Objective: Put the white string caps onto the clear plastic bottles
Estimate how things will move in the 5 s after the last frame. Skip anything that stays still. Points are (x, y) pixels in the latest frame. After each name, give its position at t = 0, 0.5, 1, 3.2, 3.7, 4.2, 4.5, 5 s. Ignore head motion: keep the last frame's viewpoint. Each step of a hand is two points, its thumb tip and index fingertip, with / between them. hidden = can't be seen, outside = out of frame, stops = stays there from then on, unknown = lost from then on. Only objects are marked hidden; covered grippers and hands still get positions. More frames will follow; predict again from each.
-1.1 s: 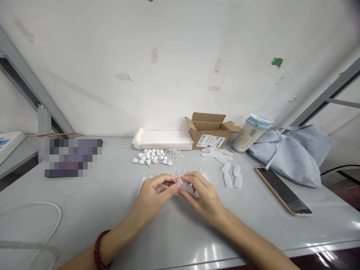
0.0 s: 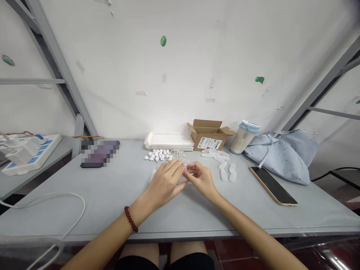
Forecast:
clear plastic bottle: (167, 167) (146, 167) (147, 174) stops
white string cap: (165, 160) (147, 158) (149, 167) stops
left hand: (184, 179)/(188, 168) (149, 172)/(147, 160) (147, 179)/(148, 168) unknown
right hand: (183, 171)/(186, 170) (183, 177)/(179, 174) (184, 175)/(181, 174) (189, 173)/(188, 177) (193, 166)/(193, 170) (211, 159)/(205, 152) (213, 161)/(205, 156) (210, 160)/(203, 154)

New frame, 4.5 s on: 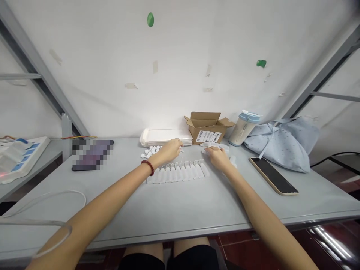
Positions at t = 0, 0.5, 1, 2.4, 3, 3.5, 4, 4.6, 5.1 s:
clear plastic bottle: (206, 151) (206, 146) (198, 152) (180, 167) (180, 168) (180, 168) (180, 177) (155, 205) (144, 204)
white string cap: hidden (178, 142) (170, 140) (177, 170) (176, 169) (178, 165) (182, 167) (158, 193) (147, 192)
left hand: (178, 148)/(183, 150) (178, 142)/(181, 143) (169, 137)/(172, 141) (176, 168)/(177, 170) (178, 172)/(180, 172) (176, 170)/(179, 164) (183, 181)/(186, 169) (160, 215)/(161, 196) (148, 212)/(150, 196)
right hand: (213, 155)/(204, 150) (209, 153)/(202, 148) (200, 157)/(196, 152) (185, 175)/(177, 166) (184, 177)/(175, 162) (182, 174)/(181, 168) (180, 173)/(180, 171) (178, 184)/(177, 181) (182, 174)/(182, 175)

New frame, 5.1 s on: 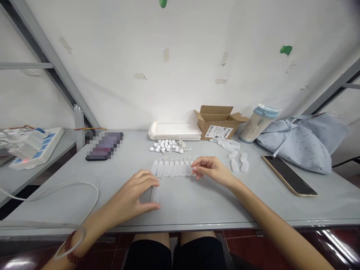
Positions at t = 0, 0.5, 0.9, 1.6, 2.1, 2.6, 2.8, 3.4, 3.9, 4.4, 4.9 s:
clear plastic bottle: (233, 154) (233, 154) (233, 154) (233, 152) (230, 153) (225, 150) (223, 150) (190, 164) (192, 167) stops
white string cap: hidden hidden hidden hidden (170, 133) (166, 146) (170, 149) (182, 163) (186, 168) stops
left hand: (158, 204)/(160, 189) (160, 185)/(161, 177) (181, 152)/(183, 153) (188, 145)/(192, 142) (173, 133)/(173, 126) (169, 145)/(168, 145) (173, 150)/(171, 149) (182, 160)/(185, 162) (185, 164)/(188, 165) (187, 170)/(190, 168) (187, 167)/(187, 172)
right hand: (193, 168)/(193, 170) (197, 164)/(196, 167) (220, 147)/(217, 148) (230, 150)/(232, 152) (228, 151)/(228, 152) (224, 152)/(222, 149) (218, 150)/(218, 145) (193, 169)/(190, 164) (193, 172)/(191, 166) (195, 173)/(193, 169) (193, 172)/(188, 164)

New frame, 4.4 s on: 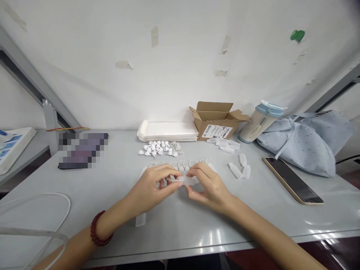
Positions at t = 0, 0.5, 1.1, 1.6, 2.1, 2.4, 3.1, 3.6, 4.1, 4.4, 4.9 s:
clear plastic bottle: (188, 180) (187, 182) (189, 178) (182, 189) (148, 221) (140, 219) (146, 218) stops
white string cap: (181, 178) (179, 177) (186, 164) (180, 171) (152, 198) (152, 198) stops
left hand: (180, 182)/(184, 179) (180, 178)/(180, 183) (184, 186)/(187, 166) (176, 195)/(184, 179) (144, 225)/(156, 207) (144, 220)/(156, 200) (134, 224)/(142, 198) (135, 223)/(141, 194) (169, 154)/(170, 156) (181, 151)/(181, 155) (177, 139)/(175, 140)
right hand: (190, 184)/(187, 179) (187, 185)/(180, 175) (192, 172)/(183, 165) (185, 185)/(175, 180) (175, 207)/(168, 203) (170, 225)/(158, 212) (167, 268)/(153, 226) outside/(155, 227) (216, 152)/(220, 159) (234, 152)/(233, 154) (233, 170)/(232, 165)

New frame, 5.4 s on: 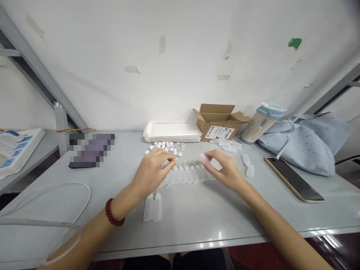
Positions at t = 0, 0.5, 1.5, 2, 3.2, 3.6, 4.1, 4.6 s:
clear plastic bottle: (207, 160) (190, 175) (195, 170) (197, 169) (196, 177) (194, 177) (193, 179) (176, 221)
white string cap: (175, 159) (185, 168) (190, 164) (194, 161) (194, 166) (194, 164) (192, 166) (178, 206)
left hand: (174, 160)/(176, 164) (182, 168)/(186, 171) (186, 174)/(196, 168) (188, 177)/(198, 167) (195, 184)/(198, 168) (187, 178)/(198, 168) (191, 182)/(198, 170) (172, 227)/(184, 209)
right hand: (205, 163)/(204, 160) (192, 182)/(189, 174) (195, 176)/(191, 165) (198, 170)/(193, 161) (198, 169)/(189, 165) (196, 173)/(189, 164) (197, 175)/(187, 166) (186, 221)/(178, 223)

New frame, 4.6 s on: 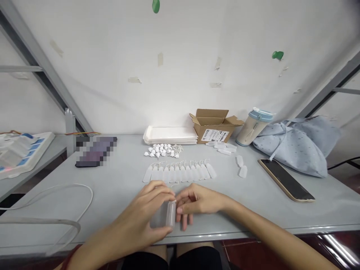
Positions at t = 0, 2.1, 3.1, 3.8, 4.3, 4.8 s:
clear plastic bottle: (170, 214) (161, 203) stops
white string cap: (173, 201) (161, 192) stops
clear plastic bottle: hidden hidden hidden (220, 149) (217, 150) (210, 155)
white string cap: hidden hidden hidden hidden (176, 133) (169, 145)
right hand: (177, 212)/(171, 215) (179, 220)/(171, 214) (206, 154)/(202, 154) (228, 154)/(220, 149) (219, 153)/(213, 147) (205, 156)/(201, 151)

